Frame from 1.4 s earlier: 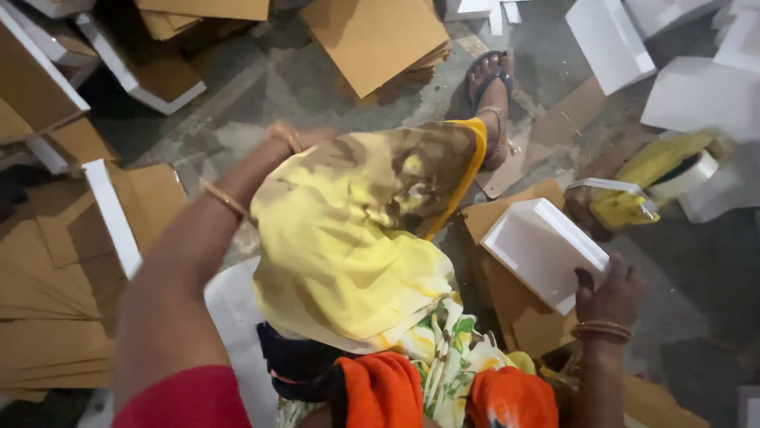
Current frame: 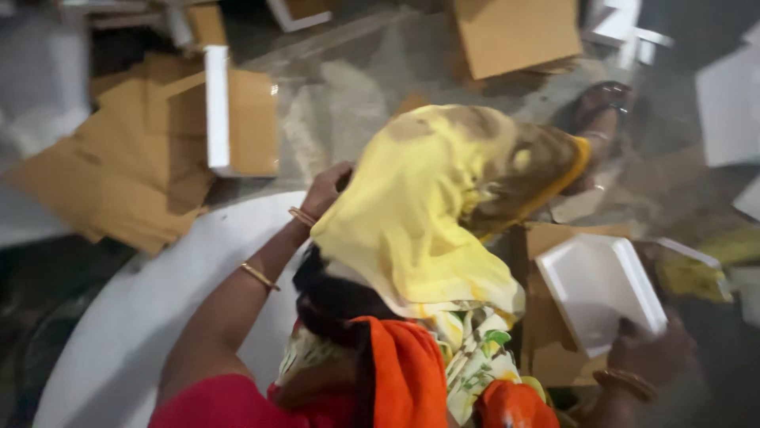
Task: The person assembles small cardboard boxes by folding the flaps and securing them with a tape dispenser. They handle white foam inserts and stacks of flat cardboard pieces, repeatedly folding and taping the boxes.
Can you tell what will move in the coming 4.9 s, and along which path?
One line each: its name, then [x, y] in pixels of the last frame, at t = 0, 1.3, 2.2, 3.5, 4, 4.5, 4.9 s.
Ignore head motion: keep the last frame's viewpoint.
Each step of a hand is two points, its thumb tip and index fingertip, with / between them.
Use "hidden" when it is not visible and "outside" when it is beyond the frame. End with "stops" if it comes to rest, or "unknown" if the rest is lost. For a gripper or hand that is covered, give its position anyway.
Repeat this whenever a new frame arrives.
white foam insert: [600, 291] [580, 319] [584, 346] [627, 269] [666, 276] stops
stack of small cardboard sheets: [119, 160] [123, 206] [123, 194] hidden [652, 202] [645, 348] [620, 350]
left hand: [362, 190]/[363, 182] [184, 124]/[172, 134] [117, 210]/[67, 222] unknown
right hand: [368, 358]/[378, 329] [389, 362]/[394, 352] [370, 373]/[383, 346] [643, 305]/[683, 301] [750, 400]/outside [670, 413]/[704, 415] outside

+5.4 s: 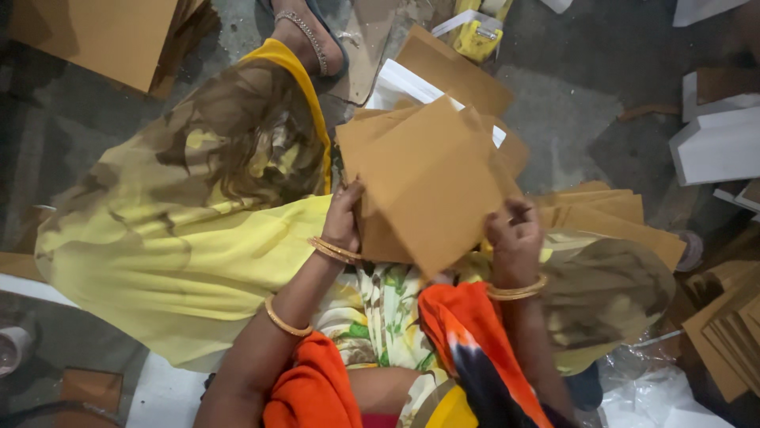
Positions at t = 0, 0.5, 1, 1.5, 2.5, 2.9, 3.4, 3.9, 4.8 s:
stack of small cardboard sheets: [427, 181] [423, 186] [430, 189] [428, 192] [594, 149] [687, 118] [601, 128] [612, 118] [621, 120]
left hand: [361, 182]/[372, 169] [361, 184]/[372, 170] [362, 182]/[371, 168] [343, 185]/[360, 173] [534, 188]/[550, 144] [623, 128]/[641, 72] [576, 63]/[575, 70] [580, 71]/[570, 60] [572, 118]/[576, 87]
right hand: [496, 213]/[508, 200] [471, 223]/[480, 228] [488, 213]/[538, 161] [512, 213]/[519, 172] [623, 198]/[692, 157] [699, 163]/[755, 132] [638, 147]/[637, 133] [642, 164]/[676, 132] [722, 130]/[729, 120]

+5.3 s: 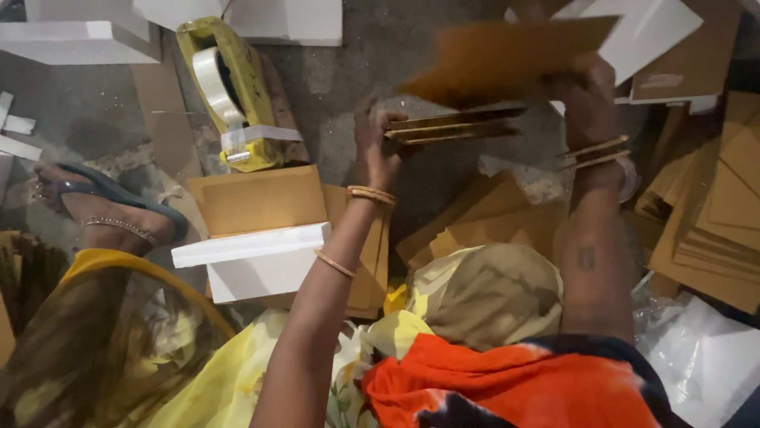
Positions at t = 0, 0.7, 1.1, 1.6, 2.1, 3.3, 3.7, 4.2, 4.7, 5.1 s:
stack of small cardboard sheets: [455, 121] [453, 113] [452, 118] [449, 119] [456, 116] [461, 120] [492, 89] [475, 112] stops
left hand: [417, 143]/[400, 117] [411, 138]/[405, 108] [407, 140]/[404, 115] [399, 137]/[394, 115] [405, 150]/[396, 86] [423, 133]/[384, 72] [434, 107]/[403, 69] [392, 103]/[415, 99] [410, 116]/[406, 98] [403, 114]/[404, 94]
right hand: [554, 76]/[550, 64] [633, 73]/[640, 54] [676, 83]/[681, 59] [506, 125]/[497, 100] [496, 123]/[502, 94] [485, 145]/[501, 96] [530, 90]/[532, 74] [511, 110]/[515, 89] [527, 108]/[519, 93] [531, 111]/[518, 93]

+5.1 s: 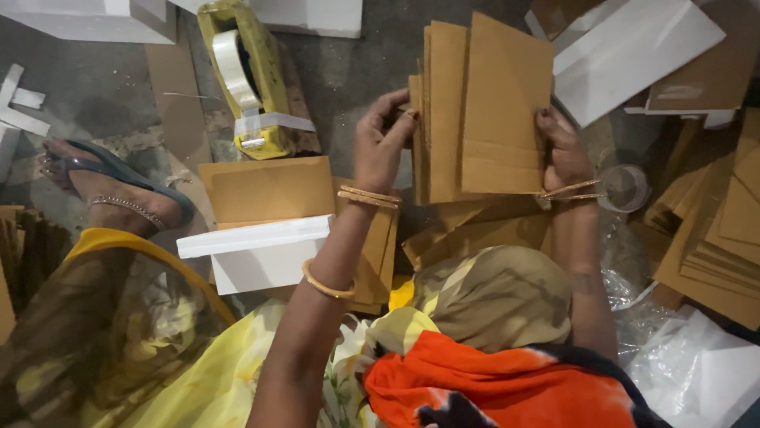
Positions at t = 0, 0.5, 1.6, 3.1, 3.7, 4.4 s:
stack of small cardboard sheets: [487, 109] [489, 107] [472, 113] [447, 127] [432, 129] [433, 116]
left hand: [412, 113]/[414, 93] [421, 131]/[413, 85] [424, 111]/[415, 70] [402, 91]/[412, 49] [400, 118]/[348, 100] [368, 127]/[366, 102]
right hand: [542, 115]/[529, 96] [539, 114]/[527, 101] [519, 114]/[505, 104] [502, 130]/[497, 104] [466, 148]/[472, 159] [458, 148]/[469, 155]

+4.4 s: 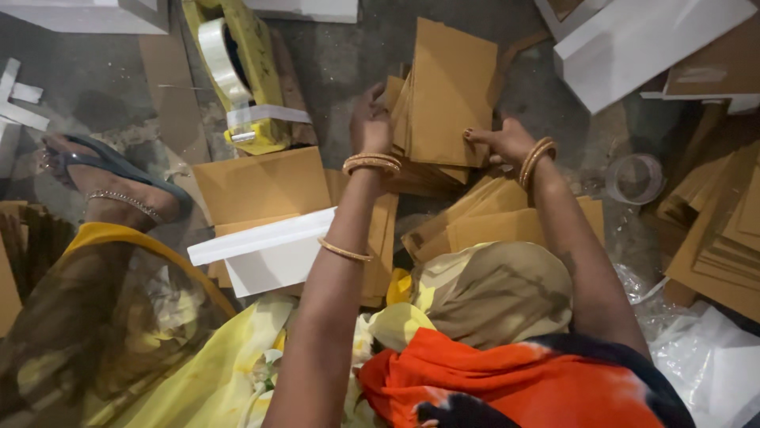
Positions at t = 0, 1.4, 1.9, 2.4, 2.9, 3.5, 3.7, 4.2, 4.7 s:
stack of small cardboard sheets: [445, 101] [433, 114] [439, 113] [450, 108] [438, 113] [442, 106] [442, 106] [474, 92] [473, 110]
left hand: [379, 111]/[377, 86] [382, 101]/[350, 59] [406, 121]/[379, 64] [427, 51]/outside [397, 109]/[370, 104] [419, 112]/[376, 56] [418, 107]/[364, 69] [445, 110]/[402, 59] [443, 123]/[433, 66]
right hand: [471, 134]/[480, 142] [499, 103]/[485, 116] [467, 127]/[479, 116] [509, 111]/[514, 122] [492, 123]/[500, 112] [480, 125]/[482, 132] [478, 134]/[488, 134] [494, 128]/[504, 101] [473, 134]/[495, 88]

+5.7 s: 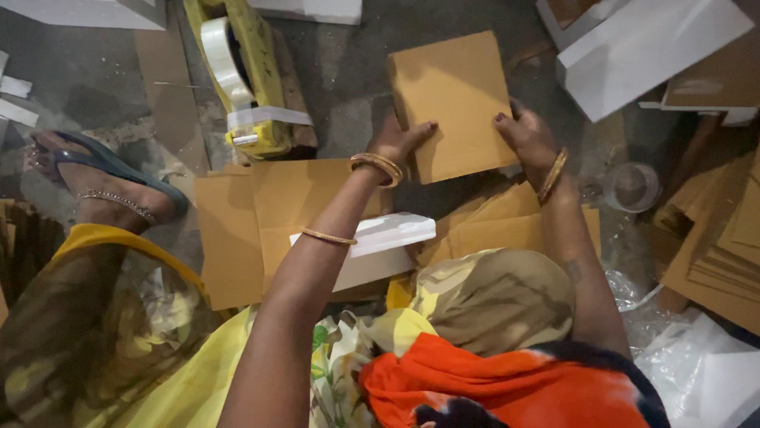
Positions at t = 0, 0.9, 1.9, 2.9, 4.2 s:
white foam insert: [373, 247] [373, 247] [325, 254] [322, 218] [320, 219]
stack of small cardboard sheets: [451, 107] [478, 106] stops
creased cardboard box wrapper: [273, 228] [313, 210] [286, 226] [299, 198] [307, 190]
left hand: [435, 127]/[421, 117] [368, 185]/[352, 160] [320, 251]/[305, 226] [324, 211]/[309, 183] [326, 208]/[302, 188]
right hand: [498, 119]/[497, 105] [455, 247]/[447, 197] [353, 238]/[348, 187] [397, 185]/[408, 149] [495, 108]/[541, 86]

